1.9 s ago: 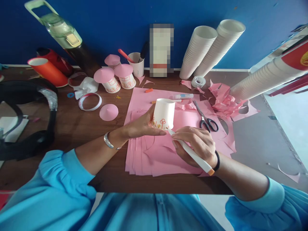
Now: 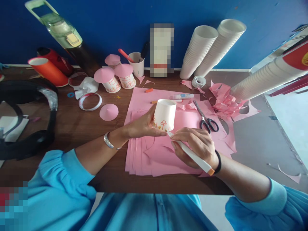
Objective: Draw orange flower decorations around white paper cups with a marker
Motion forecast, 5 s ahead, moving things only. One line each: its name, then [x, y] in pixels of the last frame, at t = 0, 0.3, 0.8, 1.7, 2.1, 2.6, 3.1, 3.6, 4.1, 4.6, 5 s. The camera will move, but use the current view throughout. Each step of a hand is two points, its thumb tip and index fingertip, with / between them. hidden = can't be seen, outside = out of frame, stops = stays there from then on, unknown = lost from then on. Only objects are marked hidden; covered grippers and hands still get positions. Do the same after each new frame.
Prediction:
white marker with orange end: [191, 153] [192, 153] [190, 153] [190, 153] [192, 152] [191, 152] [190, 153] [189, 152] [190, 152] [197, 146] [191, 148]
left hand: [169, 137]/[174, 106] [169, 137]/[175, 105] [169, 137]/[175, 106] [169, 137]/[174, 104] [170, 137]/[176, 103] [170, 136]/[176, 104] [170, 137]/[176, 107] [168, 138]/[174, 105] [169, 136]/[173, 102] [167, 133]/[169, 102] [168, 133]/[172, 106]
right hand: [174, 139]/[171, 141] [175, 139]/[172, 141] [174, 138]/[172, 140] [175, 137]/[172, 140] [176, 136]/[174, 138] [175, 138]/[171, 139] [174, 137]/[171, 140] [174, 138]/[170, 139] [174, 138]/[171, 140] [180, 132]/[179, 132] [176, 136]/[173, 134]

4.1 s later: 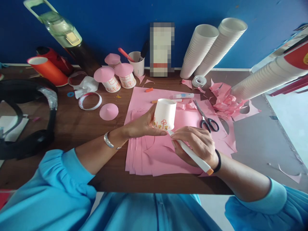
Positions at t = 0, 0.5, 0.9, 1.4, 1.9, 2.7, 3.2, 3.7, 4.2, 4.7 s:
white marker with orange end: [190, 152] [197, 145] [192, 147] [191, 151] stops
left hand: [169, 136]/[173, 102] [167, 132]/[169, 101] [168, 133]/[172, 106] [168, 134]/[172, 109] [169, 135]/[173, 105] [169, 135]/[174, 104] [169, 135]/[174, 106] stops
right hand: [174, 138]/[171, 139] [180, 132]/[179, 132] [176, 136]/[174, 134] [175, 137]/[173, 138] stops

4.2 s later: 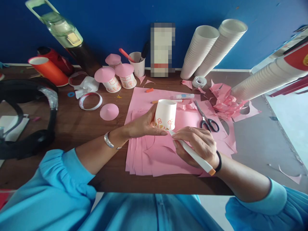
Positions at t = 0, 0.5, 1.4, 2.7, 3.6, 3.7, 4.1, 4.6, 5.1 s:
white marker with orange end: [192, 153] [192, 151] [192, 151] [191, 152] [191, 152] [191, 153] [195, 155] [195, 146] [194, 147]
left hand: [170, 137]/[175, 107] [169, 137]/[175, 108] [169, 136]/[175, 105] [171, 136]/[176, 102] [170, 136]/[175, 103] [170, 136]/[175, 103] [170, 136]/[176, 107] [169, 134]/[173, 101] [170, 134]/[174, 106]
right hand: [176, 137]/[173, 140] [176, 136]/[174, 139] [176, 136]/[174, 138] [176, 137]/[173, 139] [175, 137]/[172, 140] [175, 137]/[172, 140] [178, 138]/[174, 142] [179, 133]/[178, 131] [179, 135]/[176, 133]

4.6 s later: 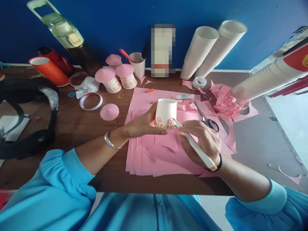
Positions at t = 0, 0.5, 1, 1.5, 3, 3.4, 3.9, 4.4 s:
white marker with orange end: [195, 146] [194, 147] [194, 151] [193, 151] [192, 153] [192, 153] [190, 154] [189, 153]
left hand: [169, 135]/[173, 101] [170, 134]/[174, 106] [168, 132]/[171, 103] [167, 133]/[173, 103] [169, 136]/[174, 104] [169, 136]/[174, 106] [169, 135]/[173, 108] [169, 136]/[173, 105]
right hand: [180, 133]/[178, 131] [179, 135]/[177, 133] [177, 137]/[176, 138] [177, 138]/[175, 138] [176, 138]/[173, 139] [177, 138]/[173, 140] [174, 140]/[172, 142] [174, 139]/[171, 141]

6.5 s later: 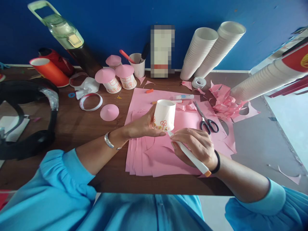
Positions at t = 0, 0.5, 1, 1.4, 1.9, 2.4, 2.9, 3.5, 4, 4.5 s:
white marker with orange end: [189, 153] [191, 153] [190, 155] [189, 154] [188, 154] [190, 155] [195, 145] [193, 153] [190, 152] [190, 152]
left hand: [169, 137]/[173, 104] [169, 137]/[176, 105] [168, 137]/[174, 106] [168, 137]/[174, 108] [169, 138]/[175, 109] [168, 136]/[172, 109] [167, 133]/[172, 100] [169, 134]/[174, 108] [169, 135]/[173, 110] [169, 136]/[174, 111]
right hand: [175, 139]/[171, 142] [176, 138]/[173, 140] [175, 140]/[172, 142] [174, 139]/[172, 141] [173, 139]/[171, 141] [175, 140]/[171, 142] [180, 132]/[178, 131] [177, 139]/[173, 141] stops

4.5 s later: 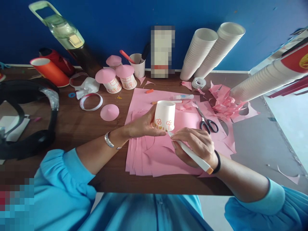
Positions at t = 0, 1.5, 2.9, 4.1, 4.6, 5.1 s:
white marker with orange end: [190, 152] [189, 152] [191, 153] [189, 153] [193, 156] [194, 146]
left hand: [169, 136]/[174, 111] [169, 137]/[173, 111] [169, 136]/[173, 109] [170, 136]/[174, 110] [169, 136]/[174, 110] [167, 134]/[173, 104]
right hand: [175, 139]/[172, 142] [174, 139]/[172, 141] [176, 137]/[173, 140] [175, 139]/[171, 142] [177, 140]/[174, 142] [179, 133]/[176, 131]

